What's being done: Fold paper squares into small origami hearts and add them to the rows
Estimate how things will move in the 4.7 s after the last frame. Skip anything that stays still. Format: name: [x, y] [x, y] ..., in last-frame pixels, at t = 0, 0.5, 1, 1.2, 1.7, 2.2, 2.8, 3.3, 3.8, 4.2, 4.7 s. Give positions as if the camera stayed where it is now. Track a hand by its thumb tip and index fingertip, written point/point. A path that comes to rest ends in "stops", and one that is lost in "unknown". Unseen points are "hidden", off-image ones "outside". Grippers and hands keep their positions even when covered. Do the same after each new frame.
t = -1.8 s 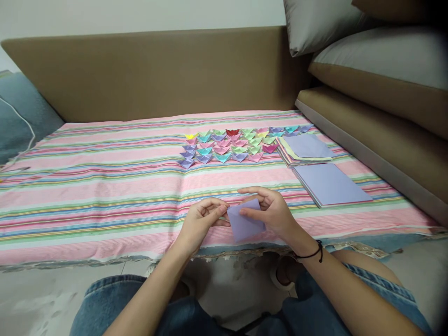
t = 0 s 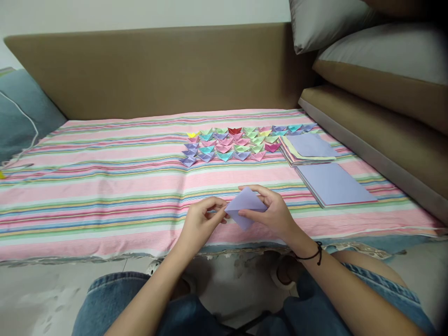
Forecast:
folded lavender paper: [246, 208] [247, 208] [247, 210] [247, 210] [249, 210] [244, 202] [241, 199] [243, 219] [241, 216] [245, 218] [247, 226]
left hand: [230, 208]/[230, 210] [233, 207]/[233, 212] [235, 209]/[233, 215] [235, 210]/[233, 215] [240, 212]/[236, 213] [235, 207]/[233, 210] [233, 206]/[231, 209] unknown
right hand: [239, 212]/[240, 190] [240, 210]/[240, 191] [239, 215]/[240, 194] [240, 215]/[239, 195] [240, 211]/[242, 197] [246, 201]/[251, 186] [255, 194]/[258, 185] [241, 218]/[244, 197] [241, 211]/[251, 193] [244, 212]/[253, 192] [244, 222]/[248, 198]

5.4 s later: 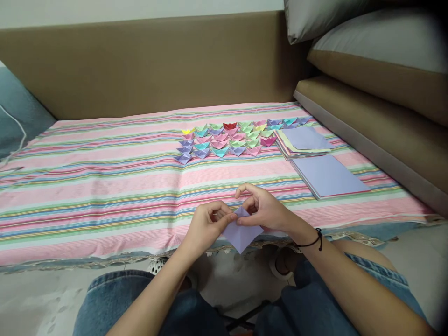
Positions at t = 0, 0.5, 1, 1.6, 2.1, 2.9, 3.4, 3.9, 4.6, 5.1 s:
folded lavender paper: [242, 230] [239, 231] [248, 215] [246, 220] [230, 201] [246, 225] [245, 219] [241, 209] [237, 200] [233, 207]
left hand: [242, 215]/[234, 221] [239, 211]/[236, 218] [233, 208]/[232, 213] [237, 213]/[234, 217] [218, 195]/[215, 201] [235, 208]/[232, 214] [234, 206]/[231, 211] [229, 203]/[229, 207] [230, 204]/[221, 200] [232, 211]/[229, 206]
right hand: [238, 223]/[238, 201] [236, 225]/[237, 203] [244, 207]/[252, 187] [236, 216]/[242, 193] [243, 204]/[251, 184] [235, 206]/[241, 186] [247, 193]/[252, 177] [239, 209]/[245, 184] [248, 191]/[260, 175] [238, 202]/[248, 182]

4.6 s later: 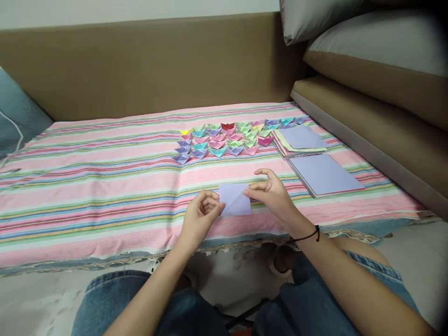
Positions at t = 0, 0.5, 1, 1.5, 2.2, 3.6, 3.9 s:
folded lavender paper: [234, 199] [231, 206] [233, 207] [230, 198] [238, 216] [231, 209] [232, 209]
left hand: [227, 204]/[219, 199] [230, 210]/[227, 206] [234, 211]/[220, 192] [223, 204]/[207, 191] [230, 211]/[215, 193] [224, 207]/[228, 198] [224, 207]/[231, 194]
right hand: [245, 191]/[257, 175] [236, 202]/[245, 181] [242, 197]/[252, 175] [246, 189]/[260, 175] [232, 216]/[235, 194] [235, 204]/[230, 199] [235, 204]/[229, 197]

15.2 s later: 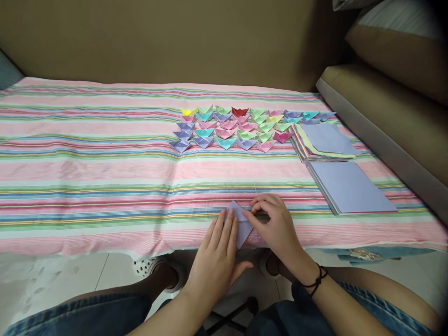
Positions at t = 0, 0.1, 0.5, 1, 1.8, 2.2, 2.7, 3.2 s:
right hand: [248, 210]/[254, 217] [248, 210]/[254, 217] [248, 210]/[254, 217] [246, 212]/[254, 217] [260, 217]/[260, 213] [251, 214]/[241, 211] [248, 216]/[238, 212] [246, 216]/[237, 215]

